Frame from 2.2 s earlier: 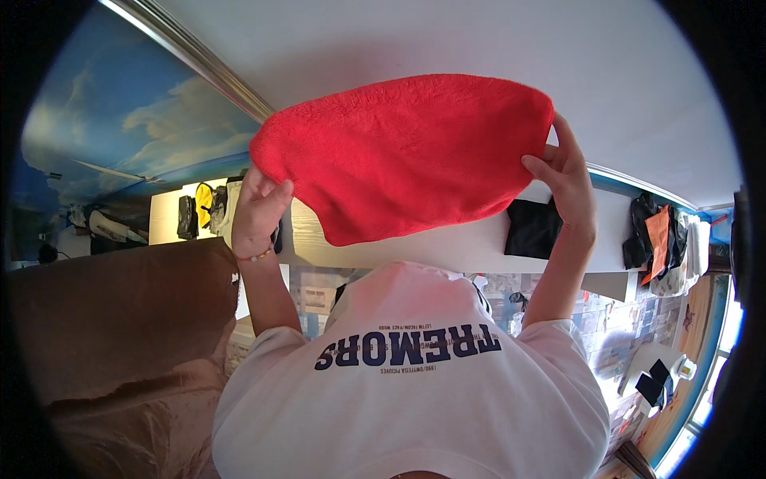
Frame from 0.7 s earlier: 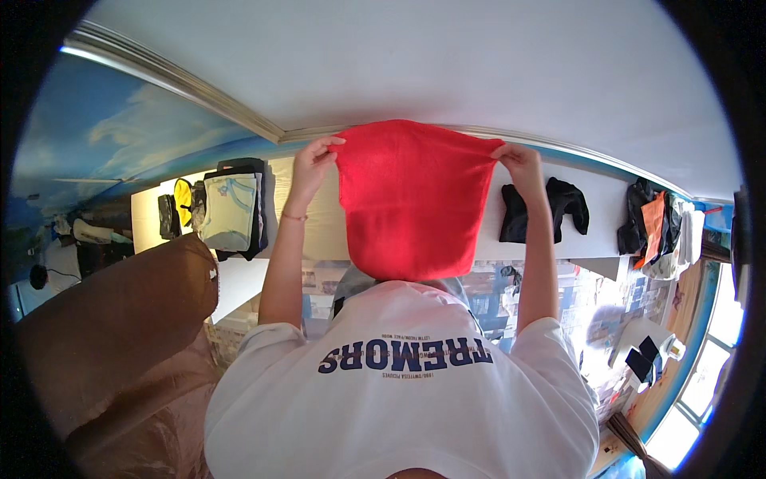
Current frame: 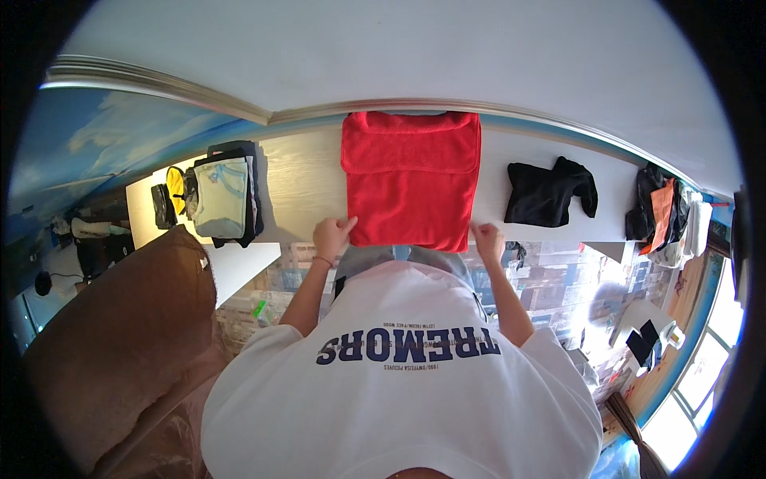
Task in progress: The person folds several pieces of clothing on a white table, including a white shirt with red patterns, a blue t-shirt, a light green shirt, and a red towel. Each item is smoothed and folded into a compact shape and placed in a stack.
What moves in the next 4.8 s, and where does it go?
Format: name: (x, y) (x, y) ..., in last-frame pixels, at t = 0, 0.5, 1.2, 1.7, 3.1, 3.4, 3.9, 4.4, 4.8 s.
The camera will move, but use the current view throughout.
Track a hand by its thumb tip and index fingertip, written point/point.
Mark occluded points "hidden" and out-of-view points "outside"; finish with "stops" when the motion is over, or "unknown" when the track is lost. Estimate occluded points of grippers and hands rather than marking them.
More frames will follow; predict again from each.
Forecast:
red towel: (410, 180) (414, 198) (413, 185) (417, 181) (412, 199) (414, 172) (413, 165) (410, 198) (411, 192)
left hand: (354, 222)/(342, 233) (356, 266)/(353, 265) (358, 134)/(364, 130) (387, 179)/(381, 150) (351, 262)/(358, 267) (331, 188)/(348, 187) (392, 193)/(396, 168) (383, 193)/(381, 172) (388, 166)/(391, 144)
right hand: (469, 223)/(478, 230) (465, 266)/(463, 264) (469, 145)/(464, 137) (491, 157)/(503, 150) (468, 262)/(460, 258) (488, 194)/(471, 190) (459, 180)/(463, 170) (453, 191)/(460, 170) (435, 193)/(435, 190)

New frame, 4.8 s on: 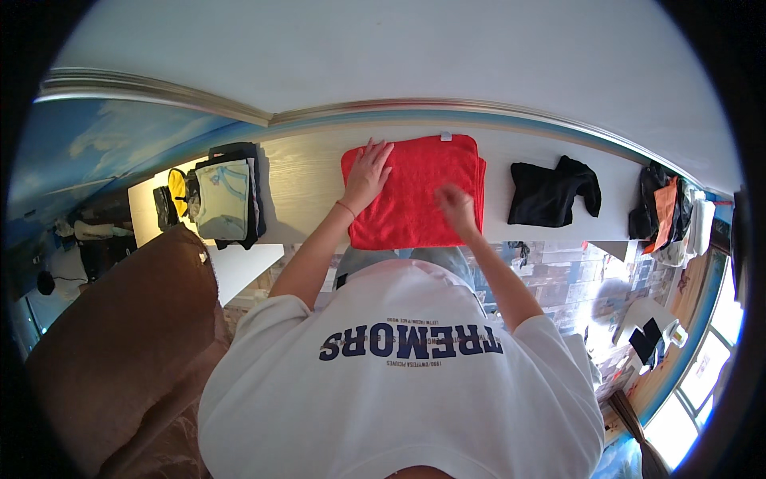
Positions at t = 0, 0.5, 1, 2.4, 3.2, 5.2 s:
red towel: (413, 193) (418, 195) (418, 196) (422, 202) (442, 153) (423, 189)
left hand: (390, 168)/(392, 145) (371, 159)/(362, 142) (353, 156)/(349, 153) (359, 167)/(360, 168) (340, 157)/(334, 138) (403, 198)/(400, 170)
right hand: (438, 194)/(437, 191) (472, 194)/(475, 195) (470, 150)/(479, 148) (489, 165)/(485, 163) (561, 182)/(557, 171) (443, 192)/(453, 168)

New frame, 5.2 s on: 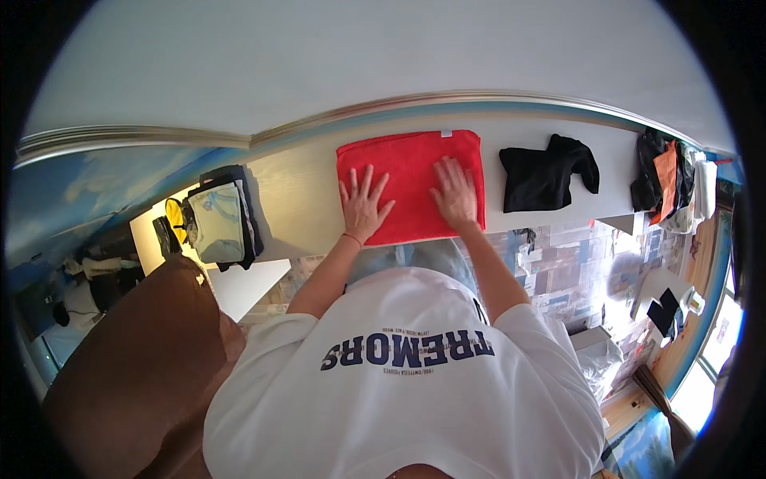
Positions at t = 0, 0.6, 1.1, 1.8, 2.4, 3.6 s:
red towel: (410, 188) (411, 183) (411, 183) (378, 188) (384, 189) (386, 183)
left hand: (392, 200)/(385, 172) (392, 170)/(391, 143) (368, 161)/(363, 138) (341, 236)/(341, 231) (328, 187)/(335, 177) (387, 194)/(391, 171)
right hand: (431, 188)/(439, 163) (422, 162)/(423, 135) (439, 218)/(442, 200) (413, 250)/(395, 236) (434, 202)/(432, 190) (395, 197)/(386, 173)

